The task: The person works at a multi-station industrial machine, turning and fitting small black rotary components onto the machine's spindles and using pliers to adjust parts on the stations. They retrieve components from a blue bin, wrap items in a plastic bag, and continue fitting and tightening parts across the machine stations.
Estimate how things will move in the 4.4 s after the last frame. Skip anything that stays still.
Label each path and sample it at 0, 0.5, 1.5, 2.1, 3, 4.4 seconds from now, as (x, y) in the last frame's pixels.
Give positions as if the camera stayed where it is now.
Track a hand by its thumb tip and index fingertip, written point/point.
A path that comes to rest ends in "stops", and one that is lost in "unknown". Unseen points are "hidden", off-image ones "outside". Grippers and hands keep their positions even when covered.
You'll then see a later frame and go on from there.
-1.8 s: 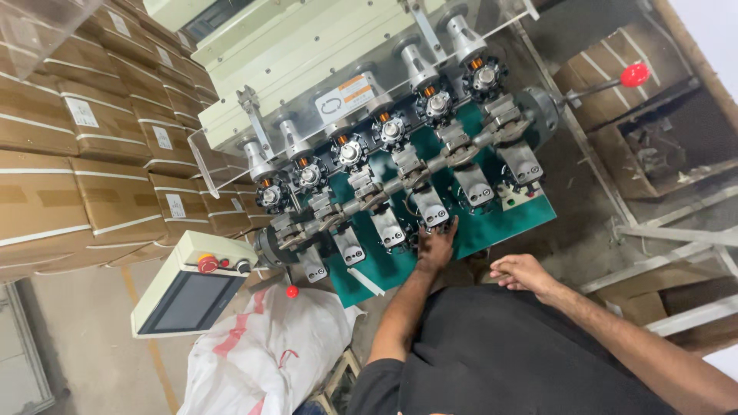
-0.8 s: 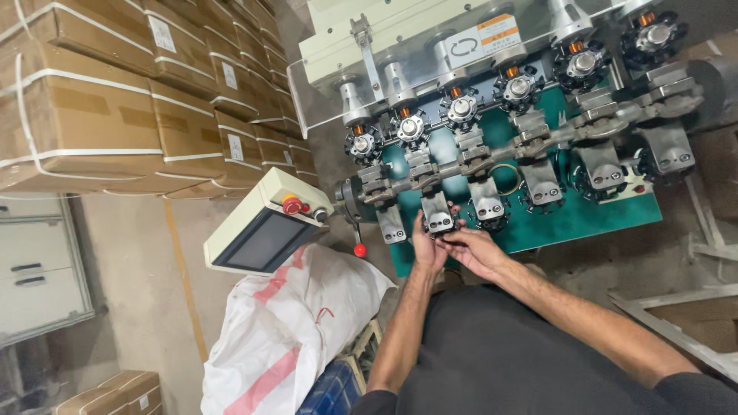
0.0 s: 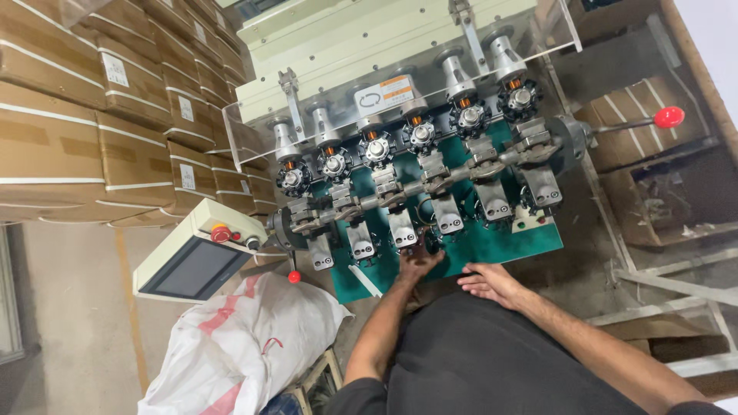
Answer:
black stator core: (426, 243) (381, 279) (325, 270) stops
roll of masking tape: (428, 211) (428, 211) hidden (400, 295) (411, 310) (402, 310)
left hand: (442, 246)/(425, 222) (365, 255)/(364, 251) (354, 255)/(372, 254) (381, 270)/(400, 272) (395, 261)/(391, 245) (392, 261)/(386, 255)
right hand: (461, 260)/(455, 267) (379, 278)/(378, 281) (420, 231)/(423, 227) (403, 304)/(402, 297) (403, 281)/(405, 290) (401, 283)/(399, 287)

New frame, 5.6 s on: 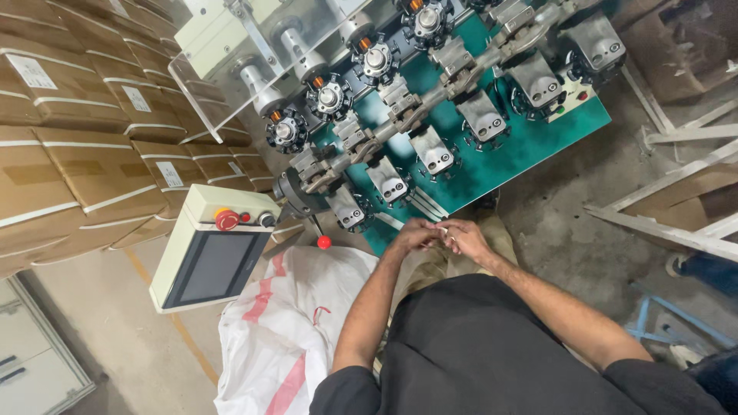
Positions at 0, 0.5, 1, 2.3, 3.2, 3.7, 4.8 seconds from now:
roll of masking tape: (447, 239) (446, 240) (440, 244) (446, 247) (437, 251) (436, 245) (453, 157)
left hand: (446, 226)/(438, 229) (440, 224)/(439, 223) (404, 193)/(392, 193) (405, 201)/(389, 200) (400, 195)/(370, 184) (421, 223)/(406, 226) (340, 261)/(343, 269)
right hand: (440, 223)/(425, 218) (435, 232)/(431, 211) (421, 217)/(425, 220) (432, 218)/(430, 218) (425, 219)/(425, 224) (417, 232)/(420, 224) (468, 181)/(464, 158)

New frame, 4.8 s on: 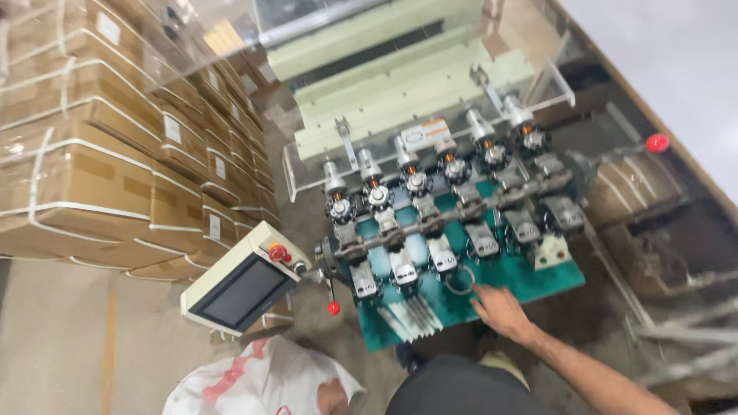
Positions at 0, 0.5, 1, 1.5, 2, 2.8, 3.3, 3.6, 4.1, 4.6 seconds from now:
left hand: (335, 349)/(334, 360) (303, 276)/(316, 275) (313, 268)/(310, 277) (304, 261)/(310, 281) (306, 262)/(311, 280) (306, 263)/(311, 279) (315, 267)/(311, 280) (310, 276)/(312, 288) (305, 283)/(310, 287) (302, 298)/(313, 290)
right hand: (467, 297)/(466, 279) (670, 92)/(653, 100) (577, 121)/(600, 125) (584, 165)/(606, 155) (604, 158)/(609, 144) (601, 159)/(609, 147) (599, 161)/(609, 148) (617, 170)/(624, 159) (602, 189)/(613, 192) (561, 193)/(562, 185)

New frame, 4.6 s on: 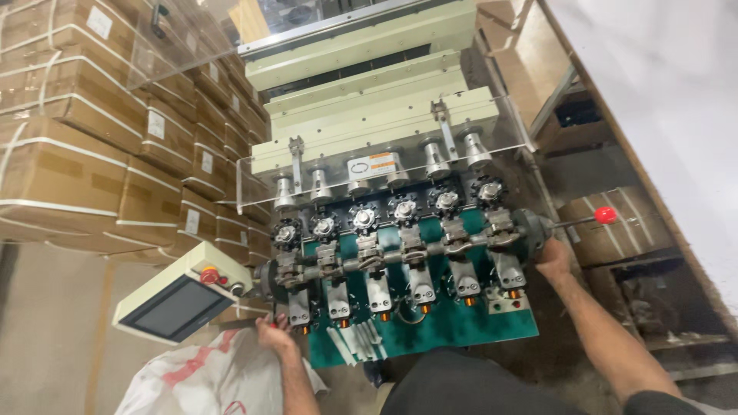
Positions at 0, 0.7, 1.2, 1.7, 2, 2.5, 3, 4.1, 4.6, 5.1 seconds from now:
black-handled scissors: hidden hidden (462, 286) (458, 348) (509, 404) (538, 336) (538, 224) (536, 222) (479, 235) (501, 240)
left hand: (250, 312)/(264, 303) (253, 314)/(267, 307) (285, 317)/(307, 306) (378, 383)/(371, 387) (366, 332)/(382, 339) (404, 364)/(401, 371) (496, 195)/(487, 197) (466, 217)/(463, 213) (432, 208)/(432, 208) (428, 232)/(432, 226)
right hand: (525, 239)/(529, 231) (443, 291)/(454, 286) (439, 294)/(453, 294) (455, 356)/(467, 365) outside (554, 355)/(552, 332) (550, 240)/(565, 225) (543, 237)/(547, 226) (487, 246)/(495, 236) (512, 251)/(513, 242)

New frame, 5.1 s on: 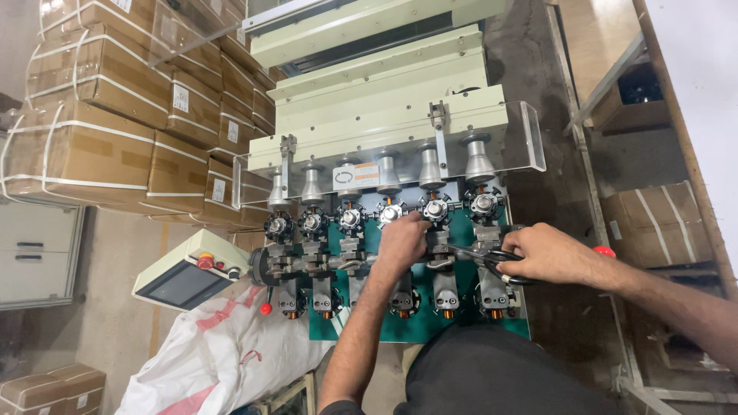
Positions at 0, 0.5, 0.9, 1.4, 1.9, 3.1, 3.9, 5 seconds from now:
black-handled scissors: (489, 258) (422, 247) (437, 256) (445, 258) (379, 258) (414, 275) (418, 289) (453, 299)
left hand: (422, 232)/(429, 226) (386, 220)/(383, 221) (377, 204)/(377, 204) (371, 232)/(372, 226) (358, 214)/(360, 213) (346, 243)/(349, 223) (370, 239)/(372, 225) (393, 214)/(384, 210)
right hand: (502, 269)/(510, 256) (429, 260)/(444, 242) (449, 268)/(459, 254) (453, 270)/(466, 258) (385, 267)/(398, 253) (419, 287)/(429, 270) (426, 302)/(436, 288) (464, 312)/(471, 301)

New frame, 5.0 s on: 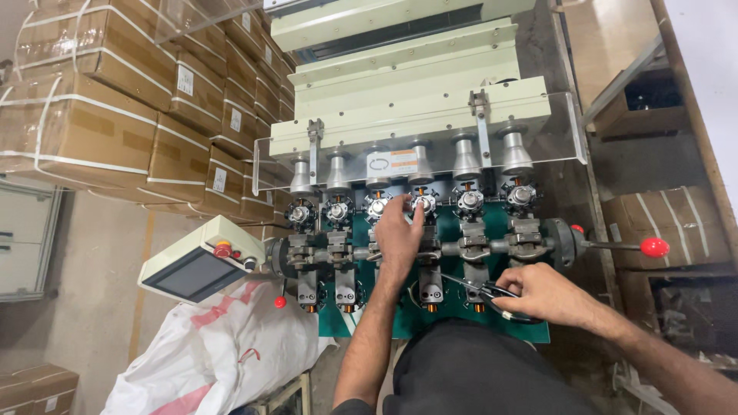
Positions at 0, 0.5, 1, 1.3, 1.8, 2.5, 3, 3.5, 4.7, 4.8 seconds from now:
black-handled scissors: (484, 292) (473, 291) (476, 292) (479, 294) (478, 297) (439, 263) (364, 252) (391, 273) (400, 276) (402, 275)
left hand: (425, 204)/(414, 200) (413, 215)/(409, 211) (416, 210)/(412, 212) (411, 222)/(408, 220) (411, 226)/(407, 210) (350, 220)/(345, 223) (346, 212)/(347, 211) (341, 233)/(343, 227) stops
right hand: (498, 305)/(503, 295) (489, 304)/(494, 295) (489, 305)/(493, 294) (491, 306)/(496, 292) (490, 310)/(496, 299) (448, 278)/(457, 259) (371, 264)/(386, 249) (392, 284)/(406, 271) (404, 288)/(418, 276) (405, 288)/(419, 276)

